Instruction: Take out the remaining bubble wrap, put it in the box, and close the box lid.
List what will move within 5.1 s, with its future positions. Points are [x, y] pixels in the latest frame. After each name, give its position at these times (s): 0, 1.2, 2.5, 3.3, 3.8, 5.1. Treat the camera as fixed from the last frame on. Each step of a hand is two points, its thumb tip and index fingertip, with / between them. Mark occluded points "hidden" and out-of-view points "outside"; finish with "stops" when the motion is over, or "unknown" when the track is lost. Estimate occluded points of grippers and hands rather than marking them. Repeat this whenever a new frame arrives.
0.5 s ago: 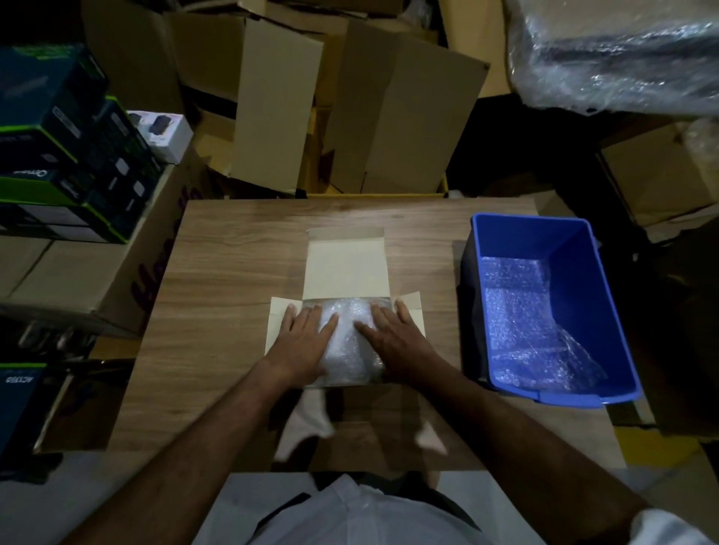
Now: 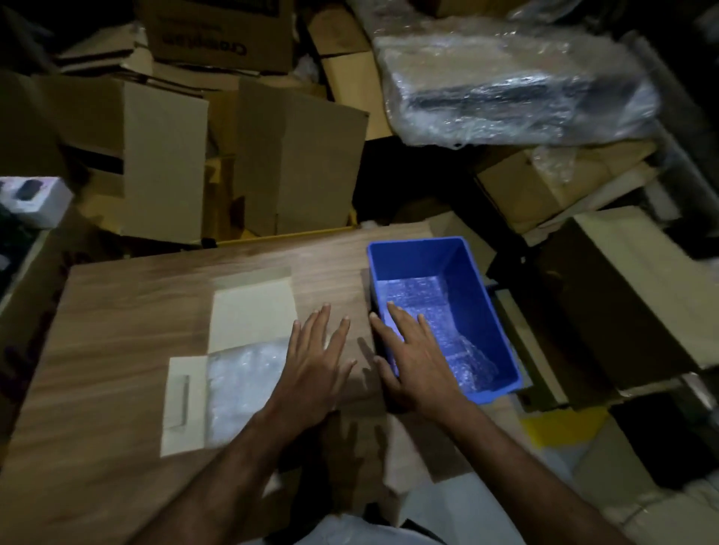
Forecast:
clear bubble wrap sheet: [438, 331] [428, 330] [237, 398] [239, 389] [258, 387] [260, 386]
left hand: [350, 360]/[344, 323] [425, 363]/[413, 292] [183, 347]/[171, 346] [165, 360]/[184, 363] [223, 396]/[206, 359] [259, 399]/[234, 361]
right hand: [379, 358]/[377, 318] [453, 314]/[441, 293] [265, 346]/[285, 327] [279, 350]/[286, 350] [292, 365]/[306, 321] [280, 418]/[274, 346]

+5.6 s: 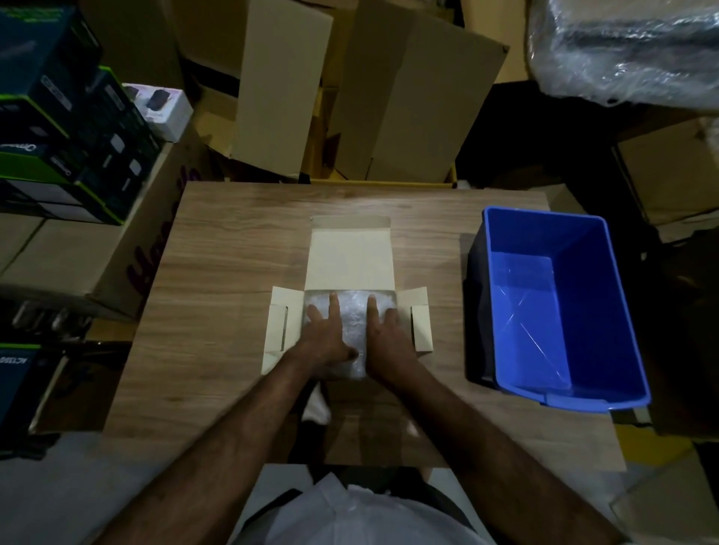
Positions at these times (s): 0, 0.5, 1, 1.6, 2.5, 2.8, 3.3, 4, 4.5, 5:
small cardboard box with hinged lid: [351, 326] [351, 326] [351, 326] [351, 326] [346, 330] [346, 327] [347, 319] [337, 342] [346, 339] [348, 334]
left hand: [355, 357]/[330, 292] [339, 333]/[341, 294] [346, 353]/[340, 298] [331, 336]/[330, 301] [332, 350]/[323, 317] [323, 343]/[327, 323] [332, 287]/[324, 216] [317, 315]/[324, 280] [319, 377]/[326, 362] [301, 385]/[325, 362]
right hand: [360, 357]/[375, 295] [351, 370]/[364, 296] [364, 353]/[361, 297] [373, 349]/[377, 313] [361, 353]/[364, 325] [361, 341]/[365, 322] [359, 289]/[370, 223] [369, 327]/[362, 288] [377, 388]/[369, 359] [380, 391]/[375, 364]

